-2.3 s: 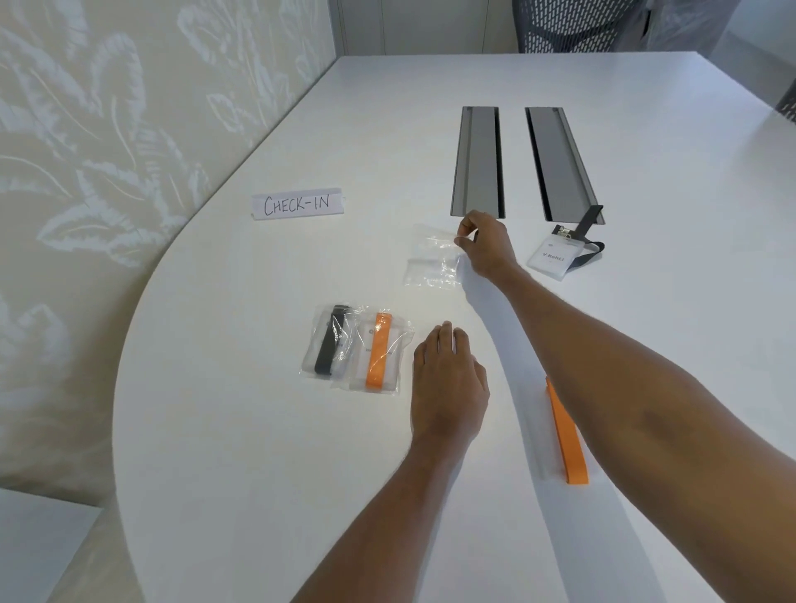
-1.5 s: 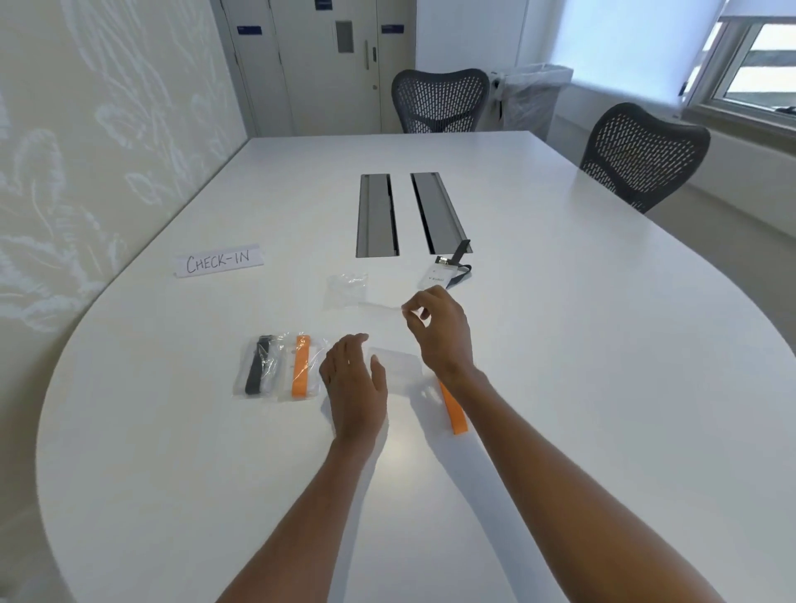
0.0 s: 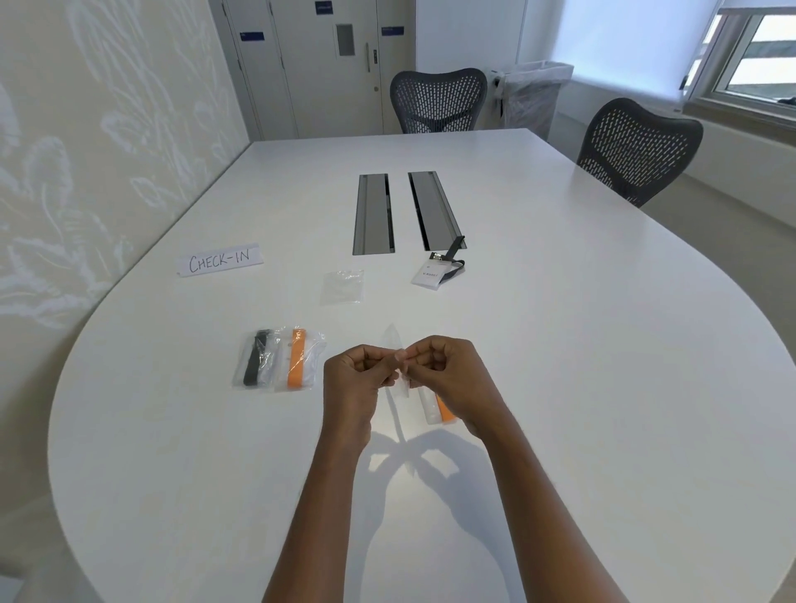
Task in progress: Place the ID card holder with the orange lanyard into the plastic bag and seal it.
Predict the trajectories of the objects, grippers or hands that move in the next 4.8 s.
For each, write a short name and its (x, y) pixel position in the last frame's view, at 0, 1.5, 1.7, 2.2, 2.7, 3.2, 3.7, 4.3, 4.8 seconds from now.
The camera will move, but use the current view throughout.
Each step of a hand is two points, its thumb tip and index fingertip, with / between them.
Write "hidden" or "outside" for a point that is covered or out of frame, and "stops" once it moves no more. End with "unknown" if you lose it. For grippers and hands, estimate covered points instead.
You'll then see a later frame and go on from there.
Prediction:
clear plastic zip bag: (396, 358) (407, 342) (399, 341) (407, 350) (401, 348) (372, 331) (389, 360) (379, 357) (389, 345)
ID card holder with orange lanyard: (440, 404) (440, 404) (440, 404) (440, 404) (440, 404) (440, 404) (438, 386) (437, 353) (418, 342)
left hand: (401, 357)/(399, 359) (384, 349)/(385, 342) (387, 354)/(387, 341) (389, 365)/(392, 350) (382, 364)/(387, 346) (354, 349)/(362, 334) (392, 373)/(395, 364) (376, 367)/(384, 368) (376, 334)/(383, 334)
right hand: (409, 368)/(406, 363) (401, 359)/(409, 364) (403, 365)/(405, 378) (409, 360)/(422, 354) (410, 352)/(415, 350) (441, 366)/(448, 354) (436, 363)/(442, 362) (462, 352)/(465, 352) (428, 359)/(437, 364)

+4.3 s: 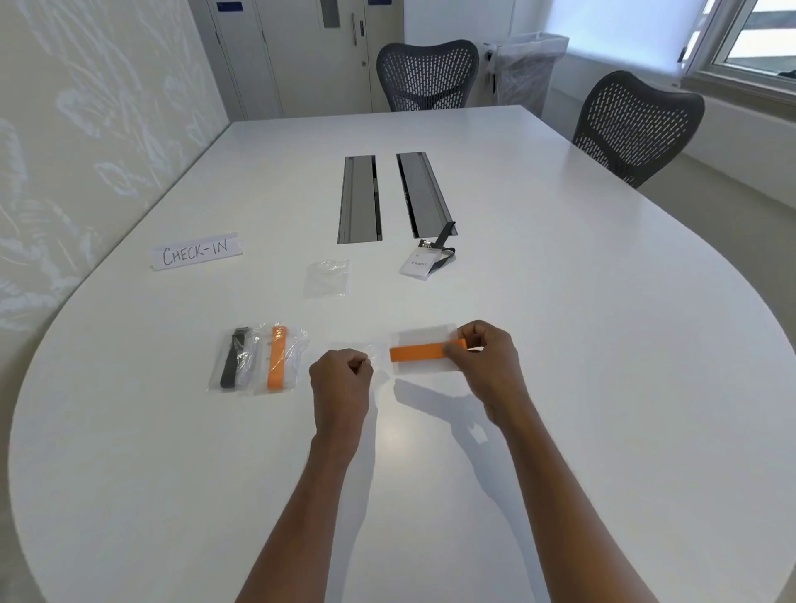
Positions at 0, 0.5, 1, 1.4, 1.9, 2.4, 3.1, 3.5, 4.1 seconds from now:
clear plastic zip bag: (363, 356) (373, 344) (380, 343) (383, 332) (394, 346) (392, 366) (388, 377) (391, 385) (391, 388)
ID card holder with orange lanyard: (425, 351) (403, 342) (404, 349) (394, 349) (405, 358) (395, 369) (388, 381) (391, 386) (391, 389)
left hand: (361, 367)/(370, 367) (359, 332)/(366, 333) (375, 348)/(381, 336) (391, 362)/(400, 348) (397, 361)/(405, 351) (382, 350)/(385, 353) (369, 363)/(368, 358) (366, 368)/(368, 357) (364, 365)/(363, 353)
right hand: (452, 350)/(455, 349) (414, 360)/(424, 366) (413, 361)/(425, 373) (413, 363)/(416, 371) (413, 363)/(417, 368) (384, 377)/(385, 359) (414, 361)/(415, 350) (430, 363)/(418, 354) (427, 361)/(426, 349)

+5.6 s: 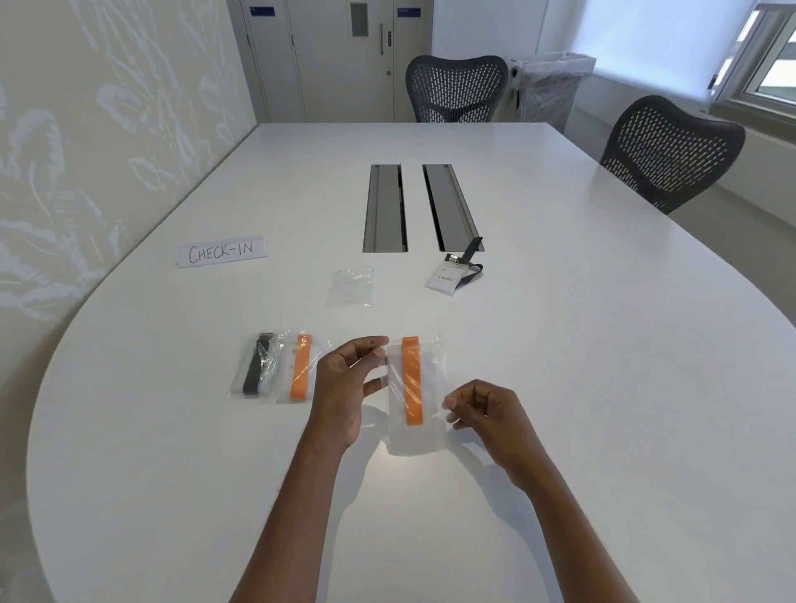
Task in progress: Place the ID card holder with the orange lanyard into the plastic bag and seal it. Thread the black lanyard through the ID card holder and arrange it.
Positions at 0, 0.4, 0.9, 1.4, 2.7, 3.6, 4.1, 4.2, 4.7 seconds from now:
clear plastic zip bag: (414, 383) (397, 382) (339, 365) (336, 355) (322, 365) stops
ID card holder with orange lanyard: (413, 380) (395, 381) (337, 361) (333, 354) (318, 365) stops
ID card holder with black lanyard: (449, 276) (449, 276) (449, 276) (449, 276) (449, 276) (454, 278) (457, 310) (450, 327) (442, 383)
left hand: (381, 355)/(387, 342) (367, 354)/(371, 342) (285, 376)/(282, 355) (291, 387)/(293, 363) (435, 337)/(430, 319) (440, 342)/(432, 328) (428, 331)/(423, 319) (424, 332)/(420, 321) (438, 385)/(437, 393)
right hand: (451, 402)/(450, 409) (394, 386)/(400, 373) (342, 365)/(360, 351) (320, 382)/(322, 372) (458, 329)/(462, 317) (458, 277)/(472, 276) (464, 315)/(465, 320) (458, 332)/(461, 335) (453, 389)/(453, 396)

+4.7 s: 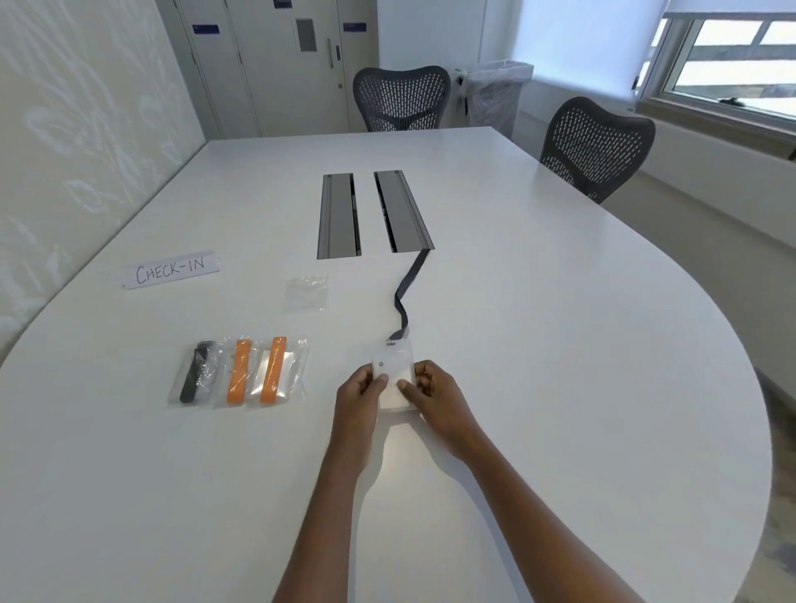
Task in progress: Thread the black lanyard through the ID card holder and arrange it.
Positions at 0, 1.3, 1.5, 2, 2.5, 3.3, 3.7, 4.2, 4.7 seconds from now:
ID card holder with black lanyard: (393, 374) (392, 346) (396, 347) (406, 353) (412, 366) (440, 376) (439, 370) (394, 357) (401, 360)
left hand: (388, 376)/(389, 385) (380, 349)/(379, 347) (382, 348)/(381, 347) (393, 359)/(390, 351) (392, 368)/(395, 361) (420, 377)/(430, 364) (422, 370)/(435, 361) (378, 362)/(382, 357) (382, 361)/(380, 356)
right hand: (403, 379)/(405, 385) (402, 400)/(385, 417) (406, 395)/(389, 416) (421, 390)/(421, 384) (438, 333)/(433, 339) (447, 323)/(442, 332) (423, 375)/(408, 369) (403, 403)/(388, 415) (417, 406)/(395, 435)

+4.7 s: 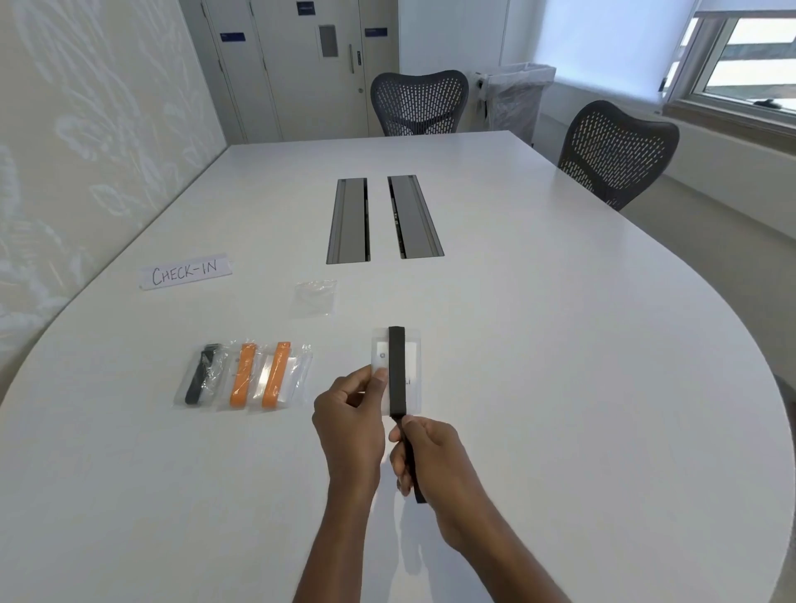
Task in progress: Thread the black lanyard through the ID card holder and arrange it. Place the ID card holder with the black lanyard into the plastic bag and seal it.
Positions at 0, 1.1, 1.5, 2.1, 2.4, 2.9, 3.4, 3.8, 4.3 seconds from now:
ID card holder with black lanyard: (397, 372) (421, 388) (422, 400) (425, 407) (428, 403) (428, 415) stops
left hand: (380, 372)/(378, 366) (410, 381)/(412, 379) (412, 395)/(413, 396) (418, 411)/(414, 390) (423, 409)/(419, 388) (410, 405)/(408, 387) (357, 365)/(355, 352) (354, 368)/(350, 346) (359, 368)/(351, 353)
right hand: (413, 419)/(388, 448) (419, 371)/(428, 373) (420, 373)/(434, 361) (427, 385)/(437, 374) (452, 385)/(446, 370) (461, 389)/(458, 379) (367, 337)/(366, 333) (357, 318)/(356, 317) (335, 286)/(338, 281)

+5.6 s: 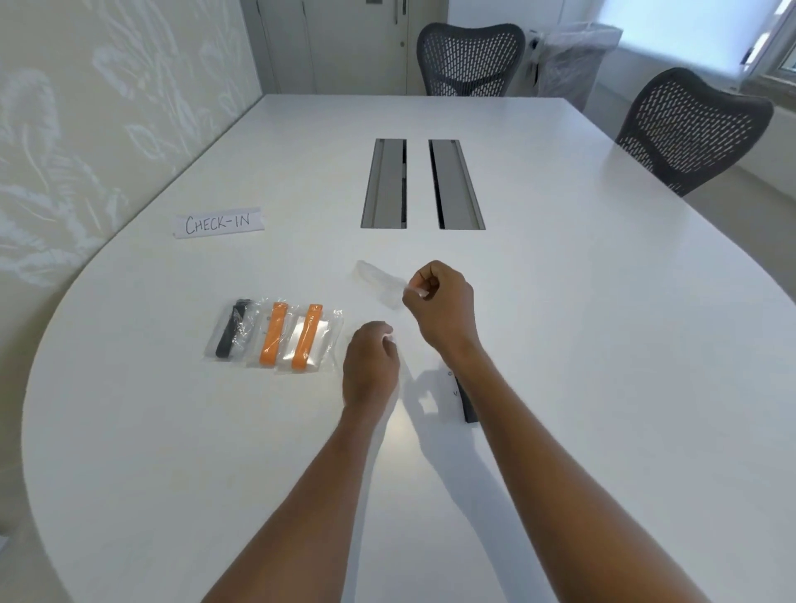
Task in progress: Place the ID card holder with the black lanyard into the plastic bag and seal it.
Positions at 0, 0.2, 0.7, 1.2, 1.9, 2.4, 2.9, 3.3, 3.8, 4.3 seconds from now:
clear plastic zip bag: (382, 283) (411, 303) (416, 361) (405, 354) (428, 353) (422, 348) (423, 349) (430, 359) (425, 336) (418, 348)
left hand: (382, 338)/(387, 328) (380, 337)/(391, 332) (408, 352)/(407, 343) (429, 367)/(422, 368) (425, 361)/(425, 356) (420, 361)/(420, 355) (423, 358)/(429, 354) (410, 360)/(414, 346) (409, 347)/(408, 331) (392, 359)/(399, 340)
right hand: (417, 298)/(417, 295) (429, 334)/(429, 329) (419, 374)/(421, 366) (407, 389)/(422, 372) (435, 366)/(430, 375) (437, 375)/(432, 376) (435, 352)/(428, 357) (452, 356)/(445, 373) (428, 361)/(430, 366) (430, 374)/(438, 379)

